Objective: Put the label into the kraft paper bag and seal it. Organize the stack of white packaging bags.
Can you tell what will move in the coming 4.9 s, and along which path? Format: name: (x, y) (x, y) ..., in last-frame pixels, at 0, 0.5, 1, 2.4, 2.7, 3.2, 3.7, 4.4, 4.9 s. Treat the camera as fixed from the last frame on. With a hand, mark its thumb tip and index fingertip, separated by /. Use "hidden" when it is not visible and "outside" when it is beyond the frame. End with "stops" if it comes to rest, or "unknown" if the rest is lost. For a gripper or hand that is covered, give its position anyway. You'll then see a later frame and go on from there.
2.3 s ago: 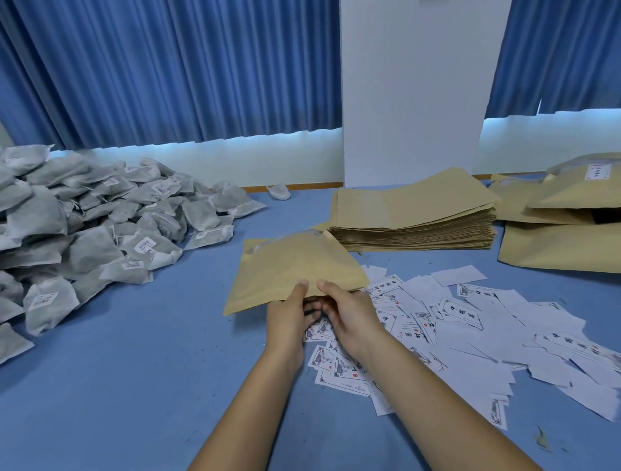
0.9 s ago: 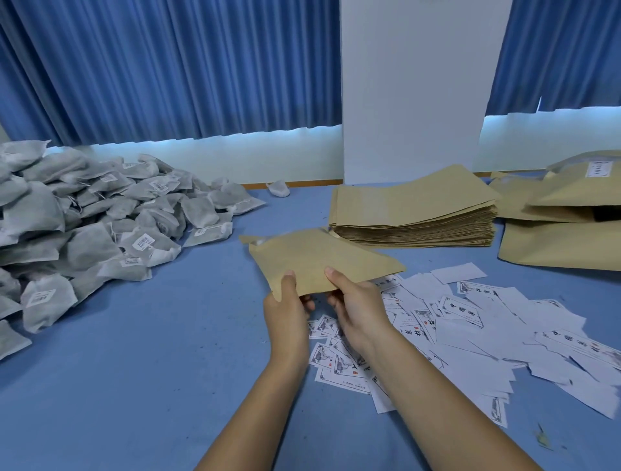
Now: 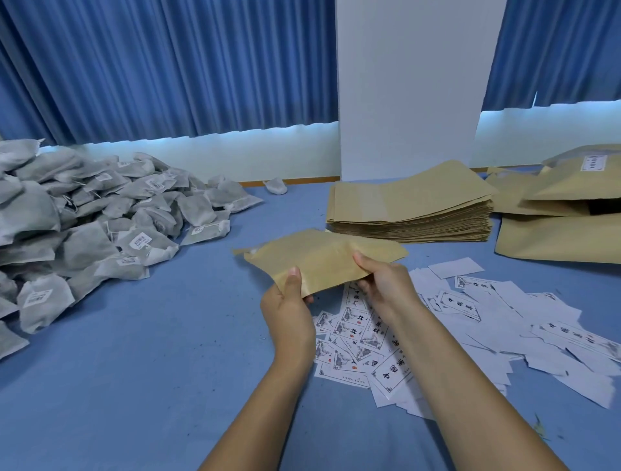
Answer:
filled kraft paper bag: (318, 259) (293, 265) (430, 172) hidden hidden hidden hidden hidden hidden
large bunch of white pouches: (102, 257) (102, 257) (102, 257) (102, 257) (102, 257) (86, 237) (99, 248) (83, 304) (59, 304)
left hand: (288, 268)/(305, 278) (288, 267)/(293, 290) (440, 193)/(429, 227) (272, 250)/(288, 253) (179, 275)/(177, 270) (74, 268)/(51, 266) (140, 251)/(140, 246) (77, 269)/(65, 250) outside
right hand: (352, 254)/(352, 249) (375, 269)/(365, 269) (476, 253)/(468, 238) (270, 263)/(262, 261) (192, 288)/(188, 286) (174, 217)/(201, 202) (145, 256)/(144, 251) (128, 274)/(152, 247) (122, 275)/(143, 246)

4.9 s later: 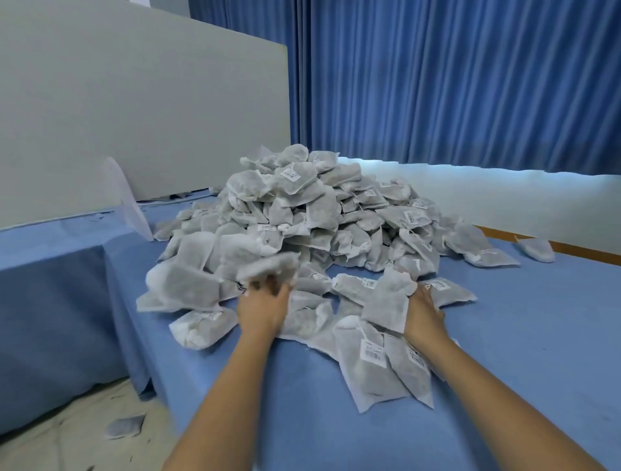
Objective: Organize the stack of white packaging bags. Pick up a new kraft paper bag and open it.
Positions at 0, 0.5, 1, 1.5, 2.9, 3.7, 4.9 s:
large bunch of white pouches: (349, 316) (367, 319) (378, 335) (368, 312) (446, 332) outside outside
left hand: (285, 284)/(272, 279) (314, 273)/(301, 271) (334, 293)/(332, 292) (313, 212)/(304, 201) (458, 238)/(444, 214) outside outside
right hand: (377, 298)/(397, 275) (410, 298)/(415, 295) (403, 299)/(412, 293) (401, 232)/(407, 227) (564, 301)/(544, 274) outside outside

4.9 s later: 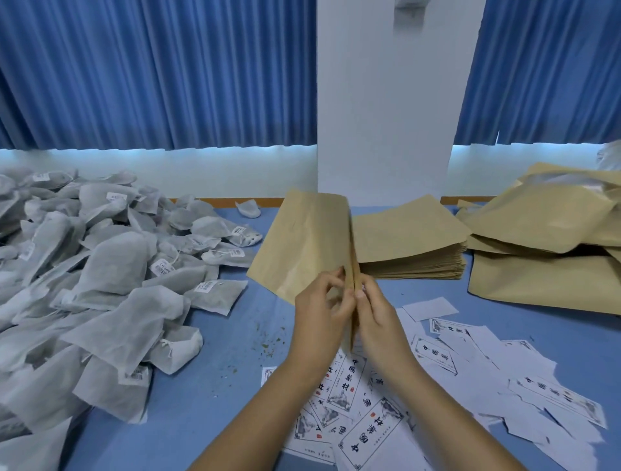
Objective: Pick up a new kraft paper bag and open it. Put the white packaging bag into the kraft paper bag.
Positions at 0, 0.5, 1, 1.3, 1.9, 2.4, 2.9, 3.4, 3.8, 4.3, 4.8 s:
kraft paper bag: (309, 248) (335, 258) (329, 259) (329, 257) (328, 246) (352, 246) (379, 244) (374, 235) (366, 242) (363, 255) (375, 259)
handful of white pouches: hidden hidden hidden (186, 280) (186, 280) (234, 288) (253, 266) (408, 260) (389, 268) (366, 278) (376, 274)
handful of white pouches: hidden hidden hidden hidden hidden hidden hidden hidden hidden (189, 318) (211, 337)
left hand: (349, 290)/(352, 290) (343, 298)/(345, 301) (344, 300)/(353, 299) (332, 301)/(345, 275) (241, 260)/(204, 249) (255, 287)/(255, 266) (253, 280)/(250, 241) (397, 261)/(390, 257) (388, 288)/(388, 284) (221, 318)/(200, 317) (266, 343)/(232, 309)
right hand: (352, 288)/(337, 278) (355, 302)/(343, 300) (347, 295)/(344, 305) (360, 303)/(350, 307) (366, 315)/(359, 254) (384, 287)/(393, 285) (399, 281)/(399, 268) (395, 275)/(394, 253) (380, 288)/(381, 273) (377, 294)/(368, 286) (386, 294)/(377, 287)

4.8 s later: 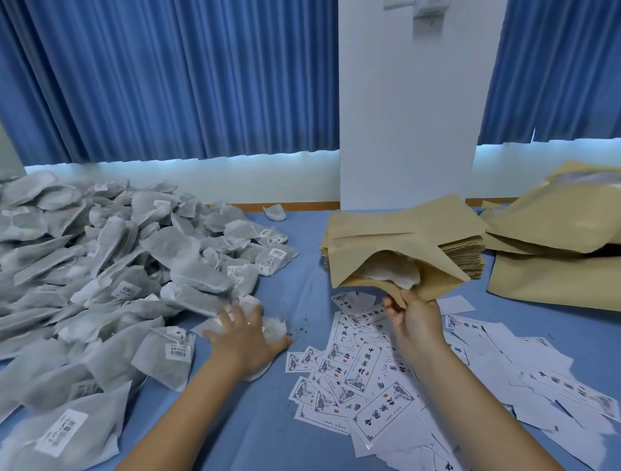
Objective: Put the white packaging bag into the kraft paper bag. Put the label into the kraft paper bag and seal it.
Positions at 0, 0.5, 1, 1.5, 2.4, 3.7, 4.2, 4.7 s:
kraft paper bag: (390, 257) (392, 256) (391, 256) (391, 254) (392, 254) (385, 240) (401, 244) (405, 248)
handful of white pouches: (243, 325) (246, 310) (250, 298) (249, 277) (279, 262) hidden (399, 240) (401, 243)
white printed paper label: hidden hidden hidden hidden (360, 315) hidden (373, 314) (371, 317)
left hand: (290, 332)/(260, 302) (284, 331)/(243, 300) (289, 315)/(260, 297) (265, 313)/(244, 289) (296, 280)/(277, 266) (406, 263)/(409, 248) (373, 321)/(360, 301) (372, 323)/(363, 296)
right hand: (400, 290)/(391, 283) (400, 287)/(392, 284) (398, 288)/(394, 284) (400, 285)/(397, 281) (403, 280)/(396, 277) (406, 278)/(397, 266) (425, 275)/(422, 264) (423, 277)/(423, 265)

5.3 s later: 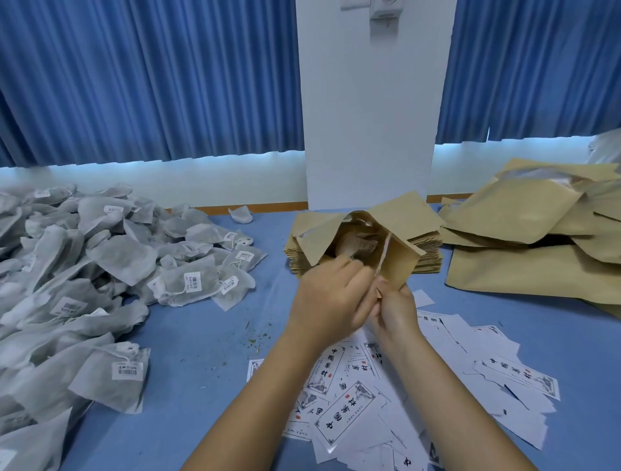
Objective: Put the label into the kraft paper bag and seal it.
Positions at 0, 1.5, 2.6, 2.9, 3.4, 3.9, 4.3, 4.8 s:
kraft paper bag: (357, 245) (312, 257) (319, 268) (326, 269) (328, 268) (338, 266) (342, 265) (348, 264)
left hand: (370, 270)/(357, 289) (296, 280)/(300, 272) (303, 306)/(302, 298) (308, 307)/(305, 298) (310, 306)/(311, 299) (330, 310)/(323, 310) (317, 304)/(317, 303) (327, 297)/(329, 289)
right hand: (375, 278)/(372, 265) (353, 276)/(352, 275) (365, 290)/(367, 299) (360, 296)/(368, 301) (338, 303)/(347, 296) (328, 306)/(335, 308) (344, 294)/(350, 292) (391, 293)/(387, 295)

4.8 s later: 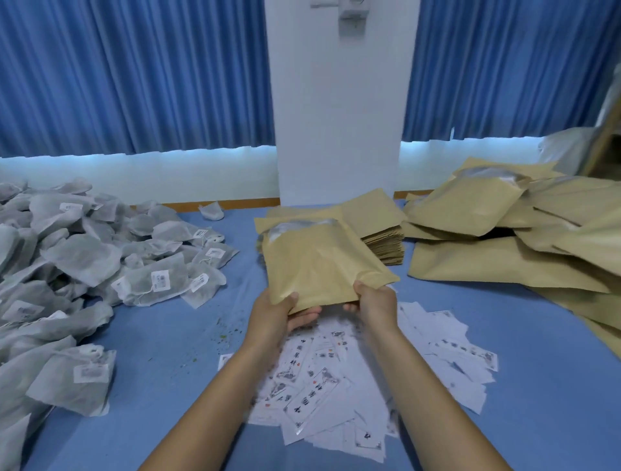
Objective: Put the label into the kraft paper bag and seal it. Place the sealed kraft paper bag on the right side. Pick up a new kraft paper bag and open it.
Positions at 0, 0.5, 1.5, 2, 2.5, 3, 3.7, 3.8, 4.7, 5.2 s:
kraft paper bag: (320, 258) (459, 213) (591, 179) (591, 179) (591, 179) (591, 179) (591, 179) (591, 179) hidden hidden
kraft paper bag: (367, 211) (367, 211) (367, 211) (335, 221) (333, 248) (290, 255) (292, 258) (288, 255) (272, 243) (287, 249)
handful of white pouches: (165, 281) (165, 281) (165, 281) (165, 281) (165, 281) (165, 281) (165, 281) (165, 281) (181, 285) (215, 285)
left hand: (296, 290)/(298, 282) (459, 255)/(457, 228) (453, 239)/(447, 218) (350, 250)/(348, 248) (317, 293)/(333, 284) (316, 297)/(323, 287) (301, 302)/(300, 303) (293, 281)/(291, 286) (208, 280)/(197, 264) (232, 299)/(225, 282)
right hand: (356, 285)/(353, 286) (559, 275)/(560, 278) (471, 251)/(465, 241) (394, 274)/(390, 275) (356, 269)/(345, 260) (312, 286)/(307, 283) (323, 296)/(308, 285) (323, 299)/(309, 288) (317, 273)/(315, 267) (324, 280)/(327, 274)

